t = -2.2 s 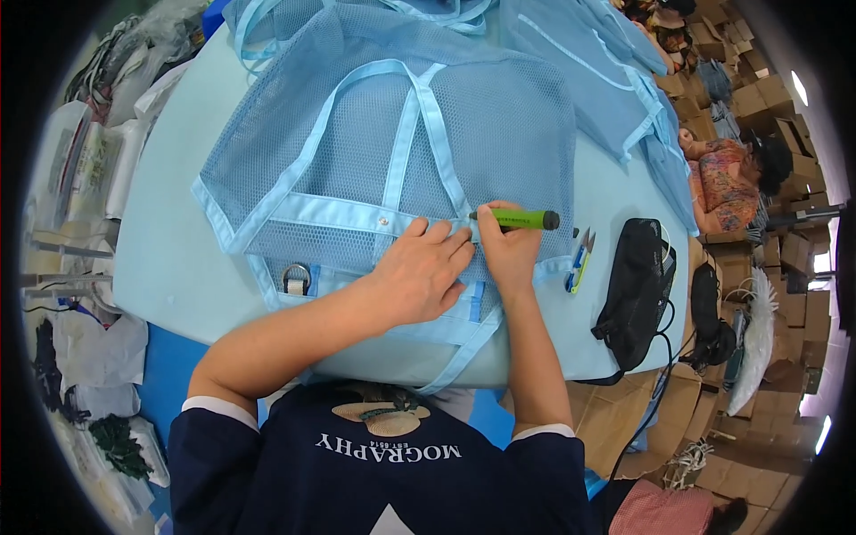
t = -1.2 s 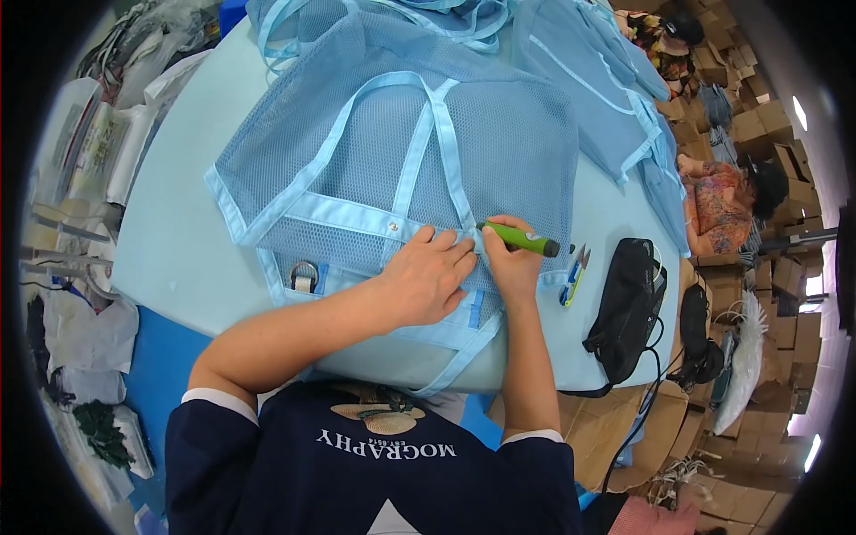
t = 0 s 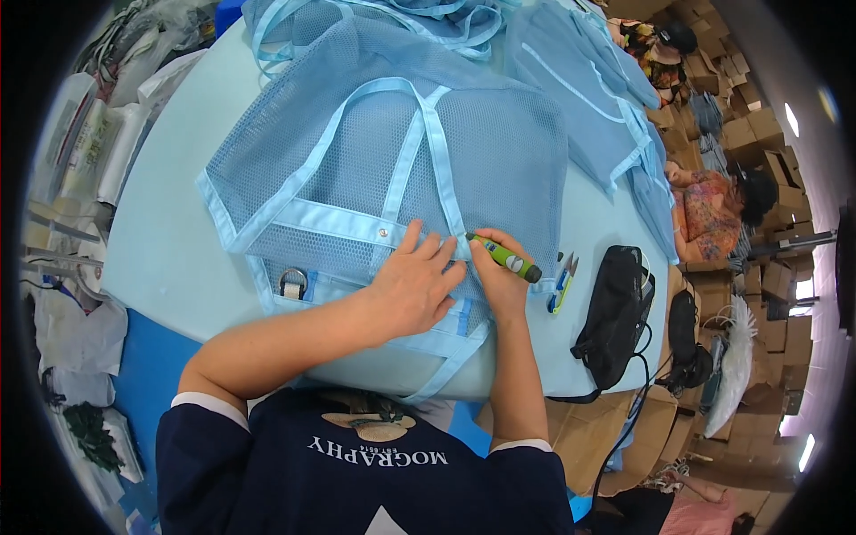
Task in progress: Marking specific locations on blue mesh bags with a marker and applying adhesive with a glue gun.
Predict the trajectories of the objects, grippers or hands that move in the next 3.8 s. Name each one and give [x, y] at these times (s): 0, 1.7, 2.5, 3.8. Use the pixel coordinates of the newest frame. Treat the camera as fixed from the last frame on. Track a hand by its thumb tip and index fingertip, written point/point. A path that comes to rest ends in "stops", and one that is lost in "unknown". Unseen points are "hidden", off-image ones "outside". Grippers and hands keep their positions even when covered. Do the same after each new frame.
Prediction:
left hand: [447, 301]/[461, 264] [448, 301]/[462, 265] [443, 298]/[452, 247] [437, 298]/[445, 245]

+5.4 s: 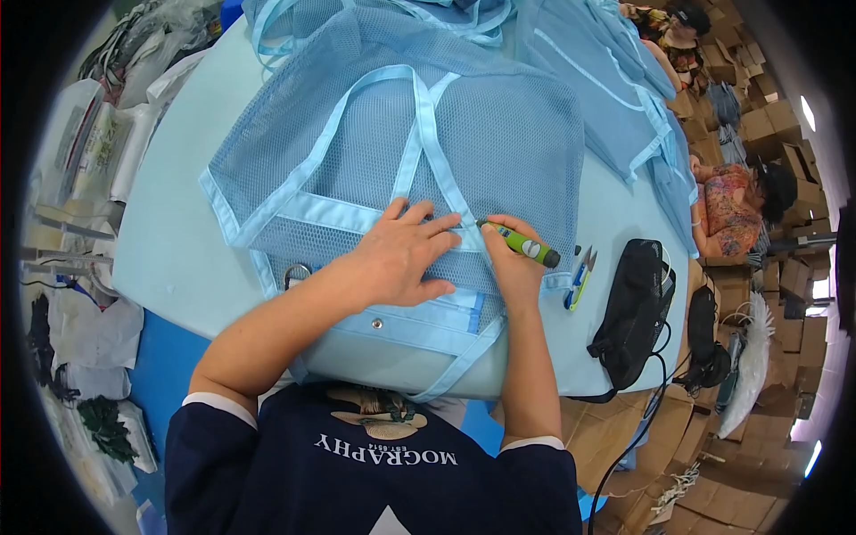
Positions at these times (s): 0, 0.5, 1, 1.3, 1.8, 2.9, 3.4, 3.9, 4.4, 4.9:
green pen-shaped tool: [522, 243] [547, 256] [563, 375] [537, 416] [520, 367] [515, 369] stops
blue mesh tote bag: [404, 174] [396, 178] [396, 191] [418, 205] [422, 199] [413, 195] stops
left hand: [443, 286]/[455, 238] [454, 285]/[464, 239] [450, 286]/[477, 241] [401, 361]/[418, 354] [456, 384]/[470, 363] stops
right hand: [489, 227]/[494, 219] [522, 234]/[530, 222] [550, 349]/[567, 335] [536, 393]/[550, 381] [493, 343]/[501, 339] [487, 348]/[497, 339] [481, 353]/[494, 341] [482, 351]/[495, 339] [481, 353]/[490, 340] [479, 354]/[489, 342]

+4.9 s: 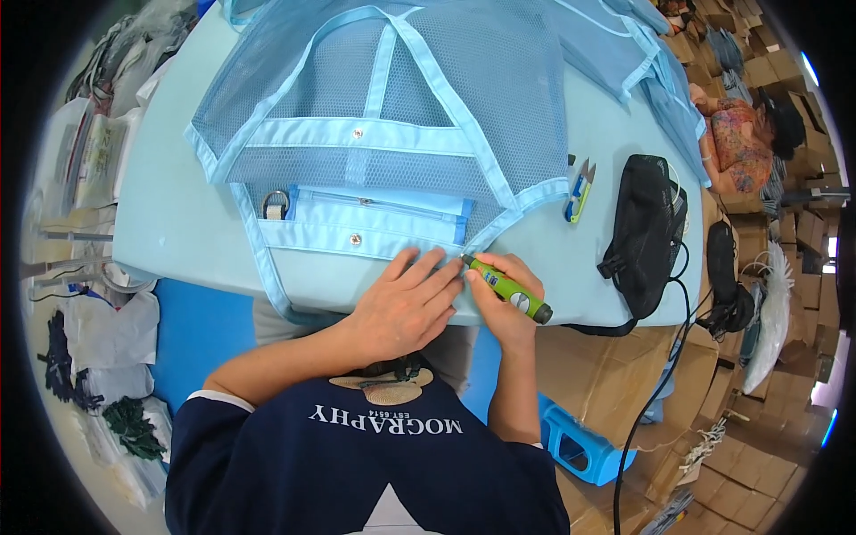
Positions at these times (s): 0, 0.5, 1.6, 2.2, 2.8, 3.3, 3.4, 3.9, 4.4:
green pen-shaped tool: [508, 288] [508, 281] [511, 254] [512, 249] [520, 259] stops
blue mesh tote bag: [379, 106] [396, 107] [410, 108] [411, 110] [404, 108] [398, 107] [396, 107] stops
right hand: [473, 272]/[481, 256] [471, 264]/[483, 251] [477, 241]/[479, 251] [476, 243]/[481, 253] [486, 243]/[489, 253] stops

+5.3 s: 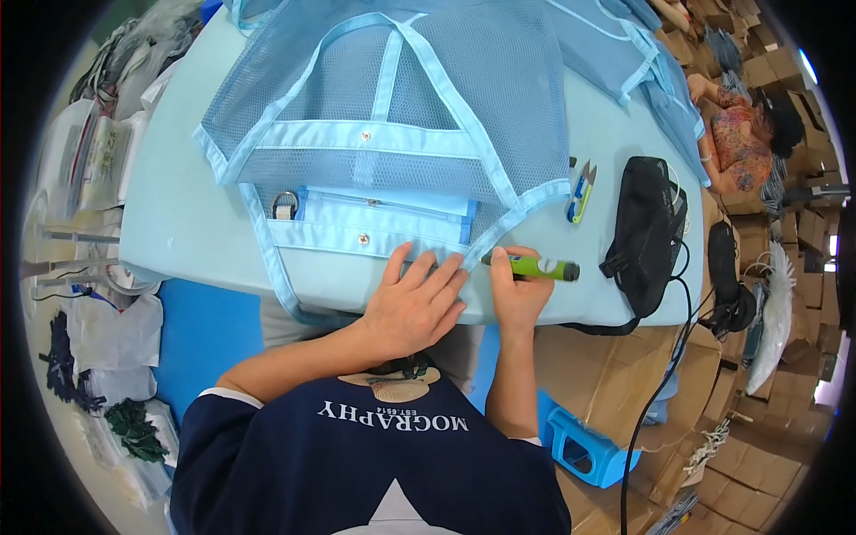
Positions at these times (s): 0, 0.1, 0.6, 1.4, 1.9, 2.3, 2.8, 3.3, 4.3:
green pen-shaped tool: [532, 266] [532, 267] [525, 262] [335, 232] [324, 225] [318, 220] [318, 220] [316, 227] [316, 218]
blue mesh tote bag: [387, 107] [387, 106] [387, 114] [339, 120] stops
left hand: [457, 305]/[465, 274] [459, 305]/[465, 273] [450, 318]/[460, 298] [307, 300]/[296, 275] stops
right hand: [495, 251]/[503, 250] [498, 249]/[505, 249] [491, 245]/[498, 241] [305, 245]/[307, 230] [294, 245]/[295, 231] [289, 243]/[289, 231] [290, 246]/[291, 234] [286, 252]/[289, 237] [285, 244]/[290, 232]

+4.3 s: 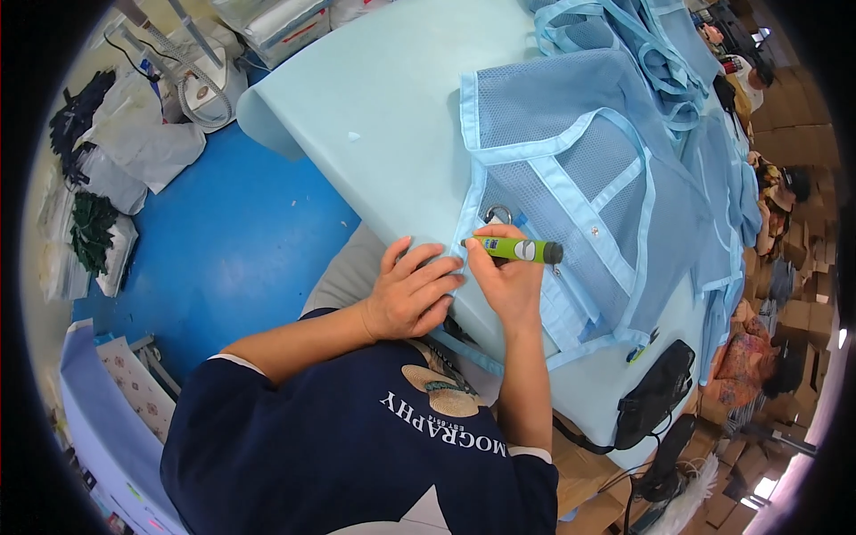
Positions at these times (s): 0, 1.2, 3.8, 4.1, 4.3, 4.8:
green pen-shaped tool: [515, 249] [518, 263] [520, 233] stops
right hand: [469, 243]/[478, 236] [475, 253]/[483, 242] [482, 224]/[484, 236] stops

